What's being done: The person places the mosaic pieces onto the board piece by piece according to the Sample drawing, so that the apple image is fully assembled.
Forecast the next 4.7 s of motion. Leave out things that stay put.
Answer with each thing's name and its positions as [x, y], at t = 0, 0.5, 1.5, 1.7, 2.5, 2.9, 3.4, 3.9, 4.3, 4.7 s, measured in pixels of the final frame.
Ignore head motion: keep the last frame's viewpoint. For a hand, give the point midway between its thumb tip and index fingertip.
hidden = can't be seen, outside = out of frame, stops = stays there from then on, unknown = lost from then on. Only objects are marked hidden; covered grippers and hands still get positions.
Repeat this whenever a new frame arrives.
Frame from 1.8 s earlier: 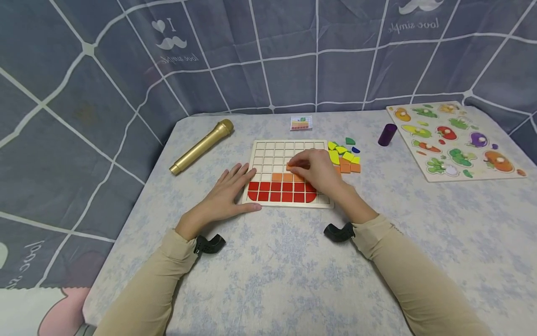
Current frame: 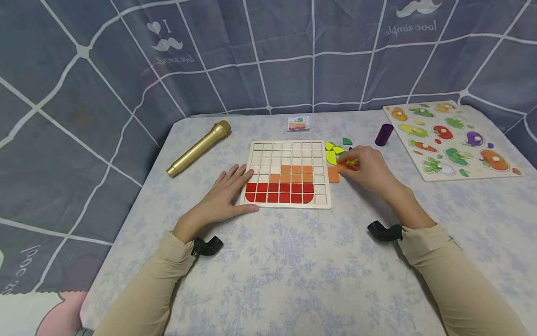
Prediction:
orange square tile: hidden hidden [357, 167] [355, 166] [308, 172] [287, 177] [269, 177] [263, 178] stops
right hand: [337, 167] [338, 169] [352, 170] [350, 169] [305, 175] [282, 177] [264, 179] [259, 178] [270, 174] [313, 162]

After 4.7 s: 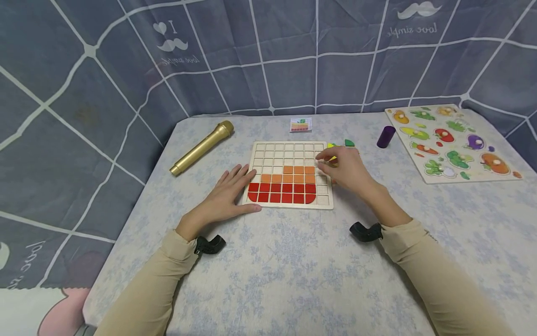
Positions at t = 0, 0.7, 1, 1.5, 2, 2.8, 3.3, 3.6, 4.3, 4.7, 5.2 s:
orange square tile: [344, 163] [343, 163] [343, 163] [346, 163] [338, 160] [309, 174] [298, 173] [280, 171] stops
right hand: [315, 162] [339, 163] [339, 162] [343, 163] [333, 158] [305, 175] [294, 173] [279, 171] [284, 168] [314, 165] [336, 169]

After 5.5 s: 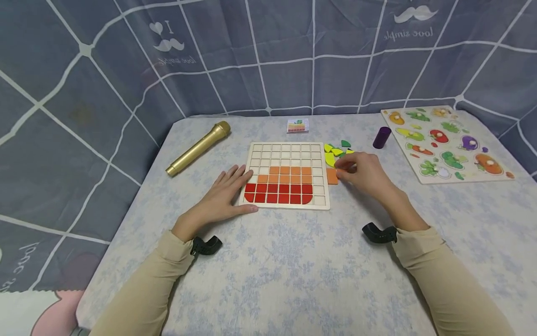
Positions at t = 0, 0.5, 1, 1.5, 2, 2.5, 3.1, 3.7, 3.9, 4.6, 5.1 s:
orange square tile: [341, 173] [343, 172] [321, 170] [281, 169] [264, 171] stops
right hand: [334, 171] [338, 171] [316, 170] [275, 169] [258, 170] [262, 172] [302, 166] [325, 171] [325, 174] [327, 172] [327, 165]

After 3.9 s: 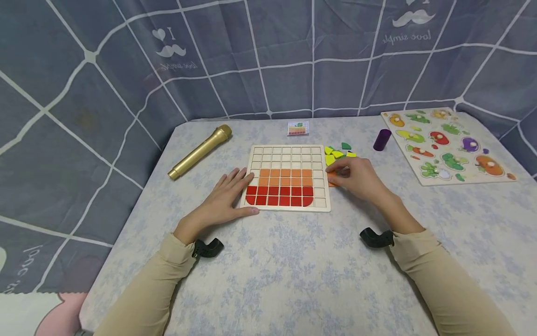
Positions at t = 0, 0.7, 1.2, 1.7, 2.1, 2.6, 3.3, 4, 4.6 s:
orange square tile: [331, 174] [333, 174] [332, 170] [321, 169] [288, 166] [263, 166] [254, 173] stops
right hand: [326, 176] [327, 174] [327, 167] [317, 166] [285, 163] [258, 162] [249, 169] [311, 166] [330, 180]

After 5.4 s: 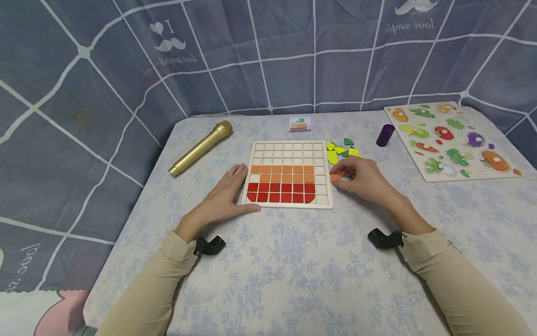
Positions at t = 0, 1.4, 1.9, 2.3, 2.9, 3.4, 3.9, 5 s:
orange square tile: [336, 177] [277, 174] [259, 176] [254, 179] stops
yellow square tile: [353, 151] [353, 151] [353, 151] [353, 151] [353, 151] [353, 153] [354, 154] [339, 154]
right hand: [331, 178] [271, 175] [252, 176] [250, 179] [287, 169] [334, 150] [349, 152] [335, 154]

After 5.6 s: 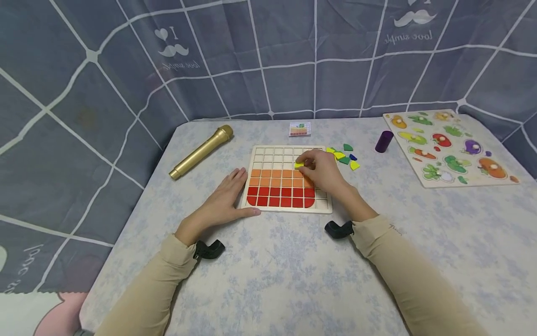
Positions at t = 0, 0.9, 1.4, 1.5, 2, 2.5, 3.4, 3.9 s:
yellow mosaic tile: [339, 155] [339, 155] [340, 154] [340, 154] [319, 155] [308, 164] stops
right hand: [297, 165] [327, 150] [337, 153] [337, 153] [315, 156] [306, 163] [302, 165] [311, 159]

